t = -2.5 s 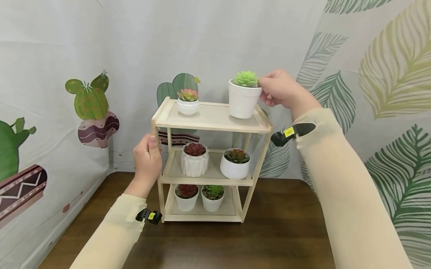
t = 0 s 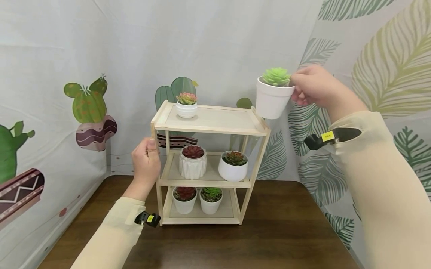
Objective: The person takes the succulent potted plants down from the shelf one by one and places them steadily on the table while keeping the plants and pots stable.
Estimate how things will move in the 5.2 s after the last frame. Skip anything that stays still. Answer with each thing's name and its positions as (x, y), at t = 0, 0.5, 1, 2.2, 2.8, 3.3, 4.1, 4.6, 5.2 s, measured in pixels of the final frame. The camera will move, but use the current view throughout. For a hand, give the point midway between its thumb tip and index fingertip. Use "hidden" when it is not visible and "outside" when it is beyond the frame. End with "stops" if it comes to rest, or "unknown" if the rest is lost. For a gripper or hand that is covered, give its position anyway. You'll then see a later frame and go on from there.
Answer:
light green succulent in tall white pot: (273, 95) (284, 98) (290, 101) (302, 113) (303, 121) (303, 126) (300, 138) (299, 145) (299, 151)
right hand: (287, 87) (295, 90) (300, 92) (311, 102) (311, 110) (311, 116) (309, 128) (307, 133) (306, 141)

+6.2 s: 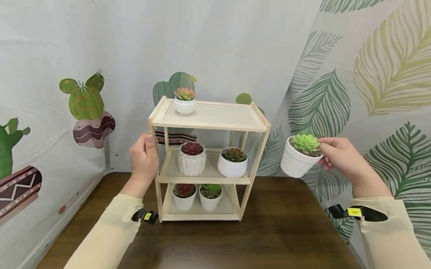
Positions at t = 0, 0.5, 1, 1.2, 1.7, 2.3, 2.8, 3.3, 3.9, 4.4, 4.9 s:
light green succulent in tall white pot: (300, 156) (300, 158) (299, 161) (300, 163) (301, 172) (301, 179) (301, 184) (298, 192) (295, 199) (292, 206) (289, 212)
right hand: (308, 145) (307, 147) (307, 150) (307, 152) (308, 159) (309, 168) (308, 174) (306, 180) (301, 188) (299, 196) (295, 202)

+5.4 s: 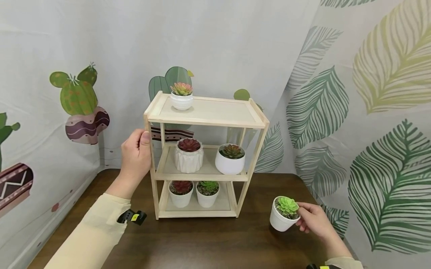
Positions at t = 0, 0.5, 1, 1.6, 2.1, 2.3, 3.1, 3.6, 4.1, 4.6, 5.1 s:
light green succulent in tall white pot: (284, 214) (283, 218) (283, 221) (284, 224) stops
left hand: (145, 133) (145, 133) (145, 134) (145, 134) (145, 133) (145, 134) (145, 134) (145, 135) (146, 137) (139, 141) (128, 147)
right hand: (290, 206) (290, 210) (289, 213) (288, 215) unknown

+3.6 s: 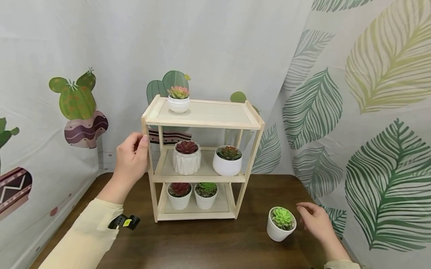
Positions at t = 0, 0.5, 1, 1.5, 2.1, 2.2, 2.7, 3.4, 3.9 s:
left hand: (143, 138) (144, 139) (138, 144) (127, 149) (114, 145) (113, 142) (113, 129) (121, 99) (140, 81)
right hand: (292, 204) (294, 186) (284, 162) (266, 141) (255, 135) (255, 136) (251, 137) stops

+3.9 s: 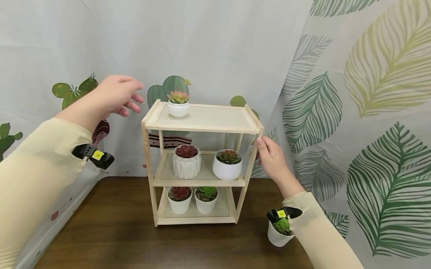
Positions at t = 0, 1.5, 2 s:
left hand: (140, 85) (167, 97) (169, 100)

